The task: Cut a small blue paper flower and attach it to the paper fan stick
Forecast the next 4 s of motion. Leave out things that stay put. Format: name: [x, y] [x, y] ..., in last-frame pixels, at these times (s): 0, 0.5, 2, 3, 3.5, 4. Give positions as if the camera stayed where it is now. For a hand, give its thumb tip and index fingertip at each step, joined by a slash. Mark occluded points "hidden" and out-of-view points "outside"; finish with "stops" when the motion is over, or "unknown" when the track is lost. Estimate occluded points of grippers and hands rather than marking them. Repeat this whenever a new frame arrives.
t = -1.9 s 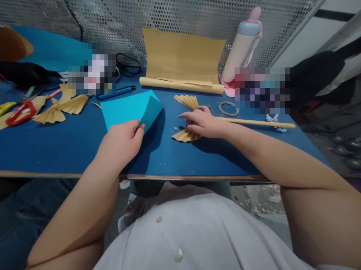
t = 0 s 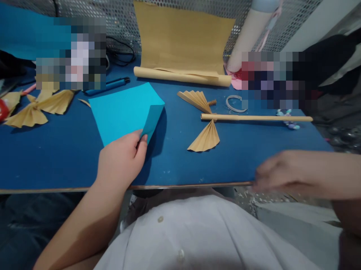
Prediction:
blue paper sheet: [127, 113] [128, 112] [127, 111] [126, 111] [123, 111] [121, 110]
yellow paper fan stick: [243, 118] [220, 116] [236, 119] [217, 113] [201, 104] [203, 72]
left hand: [145, 138]/[140, 149] [143, 137]/[135, 150] [140, 139]/[131, 151] [128, 136]/[117, 155] unknown

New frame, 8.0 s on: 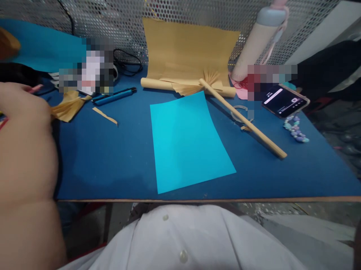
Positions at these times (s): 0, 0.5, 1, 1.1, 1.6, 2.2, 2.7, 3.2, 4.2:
pink pencil: hidden [162, 126] [178, 132] [174, 135] [174, 137] [174, 138] [188, 151] [202, 149] hidden
smartphone in pink case: [284, 100] [284, 101] [284, 101] [283, 102] [281, 103] [265, 109] [265, 109] [265, 109] [283, 103]

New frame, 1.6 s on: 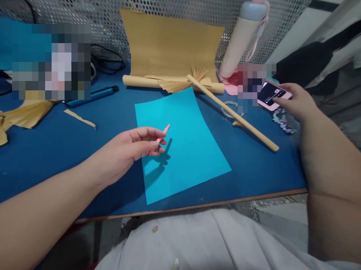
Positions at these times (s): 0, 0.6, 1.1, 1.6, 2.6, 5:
pink pencil: [161, 137] [162, 138] [179, 152] [194, 149] hidden hidden
smartphone in pink case: [272, 94] [262, 96] [262, 96] [262, 96] [271, 97] [261, 101]
left hand: [162, 141]/[164, 136] [164, 142]/[165, 138] [184, 160]/[187, 154] [194, 168]/[207, 150] [193, 167]/[196, 157] [191, 171]/[195, 163]
right hand: [271, 100]/[277, 86] [266, 98]/[263, 92] [226, 139]/[207, 124] [202, 155]/[183, 140] [276, 94]/[279, 88] unknown

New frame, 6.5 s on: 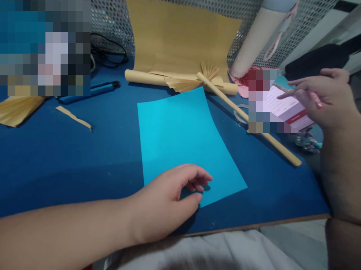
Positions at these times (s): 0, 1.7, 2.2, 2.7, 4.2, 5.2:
pink pencil: [315, 98] hidden [314, 95] hidden hidden [304, 115]
smartphone in pink case: [287, 108] [287, 108] [287, 108] [287, 108] hidden [276, 102]
left hand: [199, 196]/[213, 184] [200, 196]/[213, 185] [198, 197]/[212, 185] [198, 197]/[213, 185] [199, 198]/[213, 186] [201, 229]/[207, 210]

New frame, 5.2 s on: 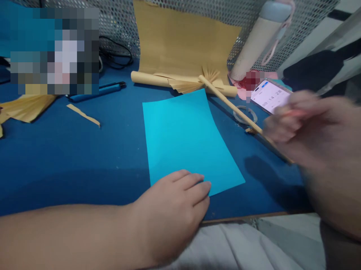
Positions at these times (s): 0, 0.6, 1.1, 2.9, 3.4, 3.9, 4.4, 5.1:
blue paper sheet: [187, 143] [187, 143] [187, 143] [183, 133] [181, 129] [187, 139] [182, 125] [172, 137]
pink pencil: [294, 114] [252, 141] [256, 119] [247, 166] [244, 142] [258, 135] [253, 139] [235, 147]
left hand: [203, 216]/[209, 201] [204, 220]/[212, 198] [204, 216]/[212, 196] [174, 172]/[166, 183] [171, 149]/[152, 164] [179, 192]/[206, 177] [195, 207]/[210, 195] [203, 222]/[207, 180]
right hand: [282, 105]/[300, 119] [225, 134]/[235, 136] [236, 114]/[243, 115] [225, 160]/[234, 156] [220, 144]/[232, 139] [233, 143]/[245, 137] [224, 137]/[238, 134] [213, 144]/[212, 147]

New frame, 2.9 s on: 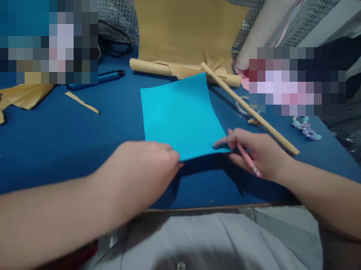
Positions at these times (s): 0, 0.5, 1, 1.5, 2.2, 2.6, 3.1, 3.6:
blue paper sheet: [182, 121] [180, 118] [186, 127] [180, 112] [170, 125] stops
pink pencil: [246, 155] [245, 131] [260, 123] [254, 127] [235, 135] [235, 133] [225, 118] [249, 116]
left hand: [171, 160]/[163, 170] [169, 138]/[150, 151] [176, 179]/[204, 166] [191, 194]/[208, 184] [200, 209]/[205, 169] [202, 210]/[217, 170] [207, 206]/[214, 170] [206, 199]/[213, 172]
right hand: [225, 149]/[233, 145] [220, 134]/[232, 128] [233, 132]/[246, 126] [224, 126]/[238, 123] [212, 132]/[211, 135] [205, 128]/[210, 140] [216, 108]/[207, 126] [228, 98]/[219, 112]

